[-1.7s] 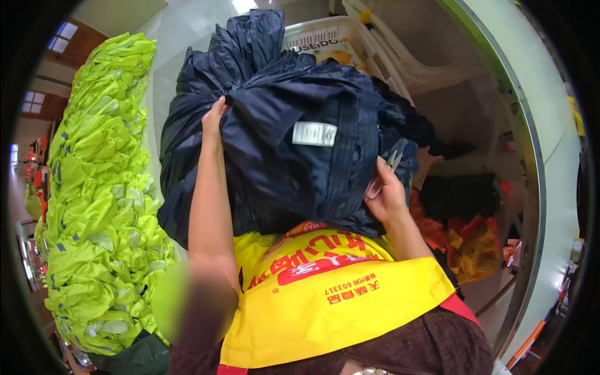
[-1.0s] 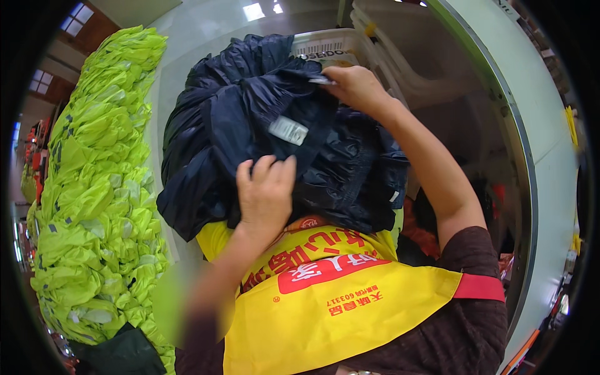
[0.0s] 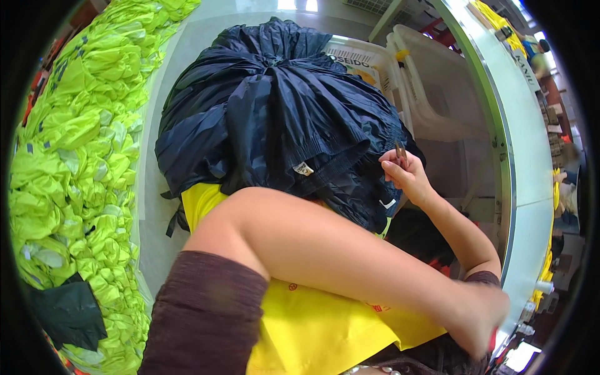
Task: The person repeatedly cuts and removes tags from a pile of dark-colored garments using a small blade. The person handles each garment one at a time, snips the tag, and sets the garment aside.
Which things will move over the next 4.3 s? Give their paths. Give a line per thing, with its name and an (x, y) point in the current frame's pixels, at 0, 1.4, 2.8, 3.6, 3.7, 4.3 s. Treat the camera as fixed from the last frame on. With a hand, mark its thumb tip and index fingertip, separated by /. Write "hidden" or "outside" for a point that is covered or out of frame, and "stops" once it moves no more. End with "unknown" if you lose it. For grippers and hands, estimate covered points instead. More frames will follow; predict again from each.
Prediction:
small thread snips: (401, 157) (317, 181) (328, 181) (317, 162) (316, 163) (356, 174)
navy trousers with elastic waistband: (281, 141) (265, 140) (264, 154) (274, 148) (274, 148) (287, 145)
left hand: (466, 355)/(479, 337) (266, 160)/(278, 153) (290, 204)/(292, 183) (303, 185)/(309, 176) (303, 186)/(309, 177) (303, 195)/(317, 189)
right hand: (385, 163)/(383, 163) (299, 179)/(301, 168) (304, 197)/(306, 193) (318, 176)/(328, 155) (318, 177)/(328, 155) (319, 187)/(344, 149)

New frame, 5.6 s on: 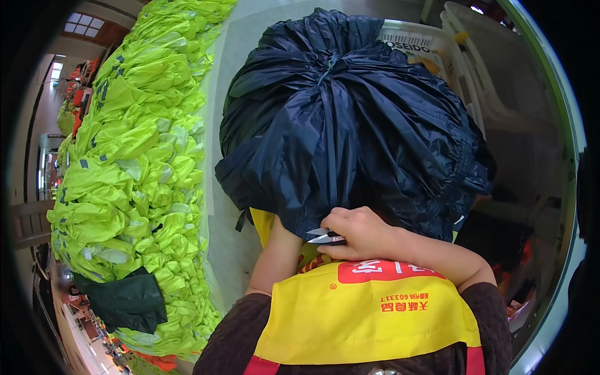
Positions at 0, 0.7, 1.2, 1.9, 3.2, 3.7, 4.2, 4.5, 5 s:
small thread snips: (328, 237) (299, 176) (324, 80) (325, 93) (393, 107) (402, 116) (399, 121) (406, 105) (325, 65)
navy trousers with elastic waistband: hidden (292, 167) (303, 161) hidden (317, 154) stops
tied bundle of navy trousers: (342, 94) (342, 94) (342, 94) (342, 94) (342, 94) (342, 94) (351, 82) (345, 83) (325, 82)
right hand: (324, 249)/(327, 231) (313, 175)/(299, 156) (312, 93)/(318, 91) (326, 95)/(337, 103) (380, 114)/(384, 100) (387, 123)/(383, 120) (388, 128)/(382, 123) (394, 106)/(388, 111) (323, 66)/(332, 66)

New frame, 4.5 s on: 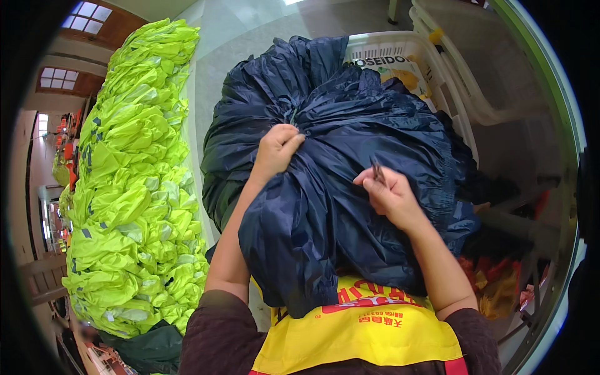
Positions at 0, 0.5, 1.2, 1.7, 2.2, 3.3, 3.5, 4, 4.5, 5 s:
small thread snips: (378, 172) (290, 115) (300, 123) (309, 129) (311, 143) hidden hidden hidden hidden hidden
navy trousers with elastic waistband: (291, 234) (291, 234) (291, 234) (291, 234) (291, 234) (291, 234) (291, 234) (310, 190) hidden hidden
tied bundle of navy trousers: (314, 136) (294, 135) (299, 133) (296, 131) (293, 132) (301, 151) (301, 151) (324, 146) (320, 85) (379, 227)
navy trousers with elastic waistband: hidden hidden hidden hidden hidden hidden hidden hidden (331, 115) (337, 234)
left hand: (300, 138)/(297, 138) (320, 160)/(320, 150) (308, 152)/(299, 147) (292, 148)/(293, 152) (288, 149)/(293, 150) (250, 216)/(259, 214) (284, 277)/(285, 268) (360, 204)/(353, 185) (345, 115)/(358, 118) (378, 298)/(377, 298)
right hand: (364, 179)/(358, 184) (287, 118)/(298, 113) (306, 85)/(308, 102) (298, 140)/(309, 146) (297, 136)/(313, 151) (416, 182)/(415, 177) (476, 264)/(476, 251) (432, 123)/(433, 111) (406, 147)/(408, 120) (465, 169)/(463, 165)

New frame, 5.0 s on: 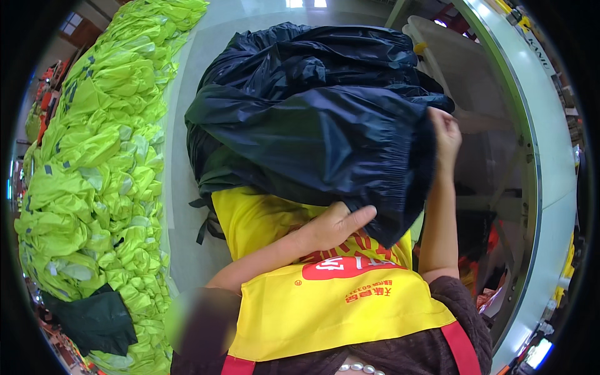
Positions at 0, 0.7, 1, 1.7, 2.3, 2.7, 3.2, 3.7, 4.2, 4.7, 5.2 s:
small thread snips: hidden (464, 181) (454, 162) (440, 199) (449, 187) (426, 163) (417, 160) (406, 169) (420, 188) (443, 177) (420, 196)
navy trousers with elastic waistband: (328, 150) (362, 182) (375, 173) (360, 187) (375, 204) (357, 205) (358, 205) (351, 203) stops
left hand: (368, 211)/(363, 223) (203, 189)/(207, 181) (376, 201)/(356, 151) (335, 178)/(353, 178) (389, 222)/(397, 189) (377, 229)/(377, 209) (392, 221)/(388, 214) (396, 203)/(404, 193) (391, 202)/(394, 197) (392, 200)/(389, 201) (388, 195)/(390, 195)
right hand: (435, 111)/(434, 111) (452, 175)/(452, 183) (441, 157)/(440, 165) (424, 201)/(424, 186) (430, 184)/(439, 182) (406, 164)/(415, 165) (399, 165)/(406, 164) (396, 168)/(390, 165) (398, 190)/(392, 176) (431, 171)/(419, 168) (421, 202)/(411, 197)

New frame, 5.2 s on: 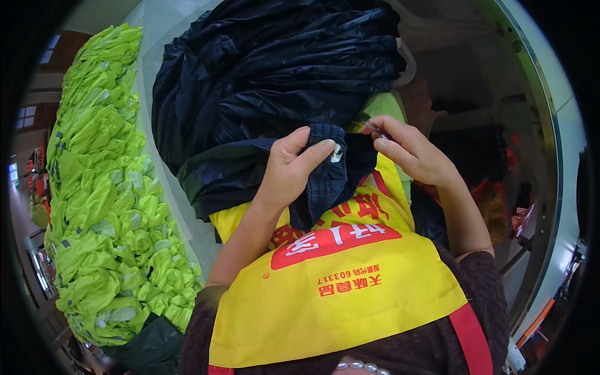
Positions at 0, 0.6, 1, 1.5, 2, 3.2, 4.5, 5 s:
small thread snips: (377, 131) (356, 140) (354, 118) (353, 152) (351, 133) (352, 150) (367, 142) (364, 121)
navy trousers with elastic waistband: (286, 173) (290, 175) (291, 176) (283, 177) (284, 177) (281, 177) (274, 173) (272, 162)
left hand: (329, 145)/(334, 143) (333, 152)/(340, 142) (336, 157)/(341, 147) (343, 176)/(349, 165) (342, 176)/(346, 168) (343, 175)/(350, 164) (344, 177)/(341, 159) (333, 161)/(333, 153)
right hand: (378, 139)/(368, 135) (366, 148)/(357, 137) (367, 133)/(358, 125) (365, 158)/(352, 151) (363, 140)/(352, 135) (362, 155)/(356, 153) (346, 153)/(355, 153) (345, 140)/(351, 145)

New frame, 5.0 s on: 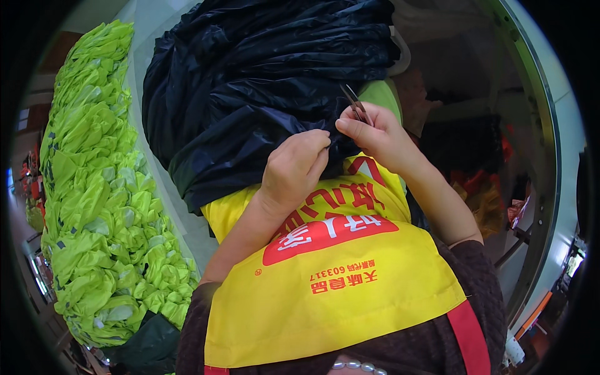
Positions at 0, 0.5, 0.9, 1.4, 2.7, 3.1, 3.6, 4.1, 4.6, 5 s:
small thread snips: (357, 106) (375, 133) (363, 144) (375, 141) (372, 126) (397, 69) (465, 82) (454, 88) (442, 94) (460, 114)
navy trousers with elastic waistband: (262, 150) (264, 149) (267, 149) (268, 150) (261, 154) (292, 134) (344, 122) (329, 128) (344, 131) (336, 130)
left hand: (325, 148)/(325, 139) (327, 156)/(332, 151) (332, 157)/(337, 151) (333, 159)/(336, 155) (327, 158)/(330, 156) (239, 140)/(231, 110) (233, 145)/(233, 154) (253, 140)/(249, 139) (275, 138)/(272, 141) (266, 119)/(263, 121)
right hand: (338, 126)/(344, 131) (385, 138)/(386, 144) (371, 154)/(378, 154) (385, 144)/(392, 154) (368, 159)/(379, 142) (370, 82)/(376, 76) (459, 80)/(451, 84) (408, 126)/(414, 130) (432, 100)/(423, 104) (446, 114)/(440, 115)

